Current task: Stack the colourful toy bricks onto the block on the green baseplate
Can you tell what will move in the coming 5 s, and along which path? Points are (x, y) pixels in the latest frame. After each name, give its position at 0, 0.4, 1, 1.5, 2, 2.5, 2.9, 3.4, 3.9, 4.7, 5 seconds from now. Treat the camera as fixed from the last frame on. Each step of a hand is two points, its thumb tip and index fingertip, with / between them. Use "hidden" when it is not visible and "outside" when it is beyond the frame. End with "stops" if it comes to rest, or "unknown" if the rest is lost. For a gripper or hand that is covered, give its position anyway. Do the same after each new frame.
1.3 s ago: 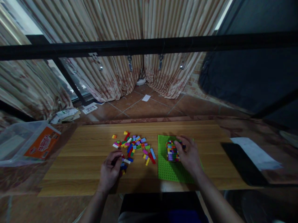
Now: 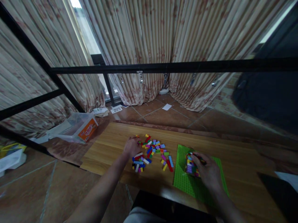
small green brick: hidden hidden hidden (144, 145) (188, 203) (227, 200) (235, 199) (201, 161) (199, 157) hidden hidden
left hand: (139, 145)/(142, 142) (139, 142)/(141, 143) (137, 144)/(140, 144) (145, 146)/(146, 144) (193, 212)/(188, 192) (206, 222)/(199, 212) (200, 207)/(197, 200) (163, 178)/(161, 175) (155, 169)/(155, 166) (140, 148)/(143, 147) (142, 146)/(146, 145)
right hand: (193, 155)/(193, 154) (203, 153)/(197, 153) (217, 175)/(213, 173) (214, 182)/(209, 179) (191, 210)/(184, 202) (234, 206)/(224, 199) (243, 206)/(234, 200) (204, 163)/(200, 161) (200, 160)/(199, 158) (197, 159)/(197, 153) (200, 160)/(201, 151)

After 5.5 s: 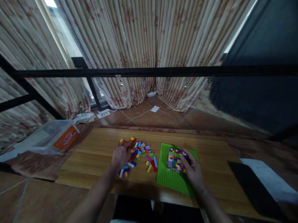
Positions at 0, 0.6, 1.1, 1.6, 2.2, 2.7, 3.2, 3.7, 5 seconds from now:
small pink brick: hidden (136, 150) (180, 152) hidden hidden hidden hidden hidden hidden
left hand: (128, 149)/(131, 148) (141, 147)/(142, 146) (180, 156)/(181, 156) (180, 157)/(181, 157) (180, 162)/(181, 156) (169, 168)/(170, 159) (137, 161)/(136, 159) (138, 157)/(137, 158) (184, 156)/(184, 157)
right hand: (181, 157)/(181, 150) (184, 153)/(179, 148) (187, 153)/(181, 148) (186, 153)/(181, 148) (185, 154)/(180, 149) (184, 154)/(180, 150) (183, 155)/(180, 150) (186, 153)/(180, 149) (188, 153)/(181, 149)

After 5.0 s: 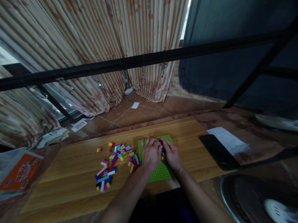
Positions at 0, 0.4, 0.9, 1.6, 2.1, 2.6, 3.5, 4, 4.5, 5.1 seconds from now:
small toy brick: hidden hidden hidden hidden hidden hidden hidden (131, 161) (146, 151) (149, 149)
left hand: (161, 146)/(161, 147) (159, 145)/(159, 144) (159, 146)/(159, 144) (112, 165)/(114, 160) (119, 164)/(122, 160) (121, 164)/(123, 161) (121, 167)/(125, 165) (130, 163)/(134, 161) (146, 155)/(150, 153) (148, 152)/(150, 153)

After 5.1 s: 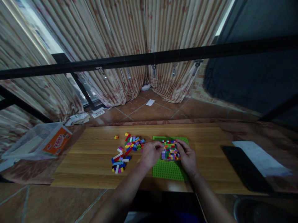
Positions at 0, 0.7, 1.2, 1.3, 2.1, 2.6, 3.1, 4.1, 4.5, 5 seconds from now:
small yellow and orange brick: (116, 137) (116, 137) (116, 137) (116, 137) (115, 134) (120, 139) (138, 151) (140, 152) (140, 151) (142, 149)
left hand: (163, 149)/(165, 150) (164, 148)/(163, 147) (163, 149)/(164, 149) (160, 150)/(161, 149) (121, 138)/(119, 135) (119, 141)/(122, 142) (138, 154)/(140, 158) (139, 156)/(141, 158) (140, 153)/(142, 154) (142, 151)/(144, 149)

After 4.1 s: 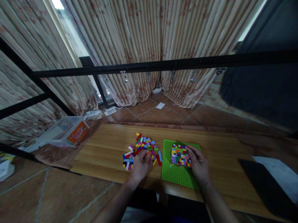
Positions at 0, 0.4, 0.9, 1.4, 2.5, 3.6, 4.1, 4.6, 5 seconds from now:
small yellow and orange brick: (150, 152) (150, 151) (153, 149) (174, 150) hidden hidden hidden hidden hidden
small yellow brick: hidden hidden hidden hidden hidden hidden hidden (167, 155) (178, 151)
left hand: (150, 155)/(152, 158) (150, 153)/(152, 154) (153, 151)/(155, 150) (175, 155)/(179, 153) (175, 157)/(178, 151) (153, 156)/(153, 148) (145, 154)/(148, 153) (168, 159)/(170, 154) (176, 155)/(178, 154)

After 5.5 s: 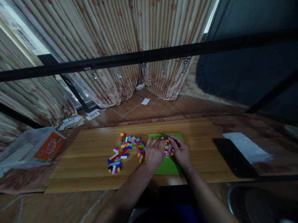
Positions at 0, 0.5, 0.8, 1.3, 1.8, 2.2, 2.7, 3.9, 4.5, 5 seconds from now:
small yellow brick: (122, 134) (122, 134) (122, 134) (122, 134) (122, 134) (122, 134) (128, 138) (161, 167) (171, 146) (169, 145)
small orange brick: hidden hidden hidden hidden hidden hidden (127, 139) (159, 167) (143, 163) (144, 164)
left hand: (164, 145)/(166, 145) (165, 145)/(167, 145) (163, 144)/(165, 143) (163, 145)/(163, 139) (134, 135)/(134, 129) (121, 138)/(125, 131) (127, 140)/(130, 137) (161, 170)/(160, 168) (144, 166)/(143, 163) (144, 166)/(145, 164)
right hand: (172, 140)/(169, 137) (172, 141)/(169, 137) (172, 141)/(169, 137) (171, 141)/(169, 137) (171, 141)/(169, 138) (171, 141)/(168, 138) (184, 137)/(182, 135) (163, 172)/(157, 169) (172, 147)/(170, 147) (169, 145)/(169, 145)

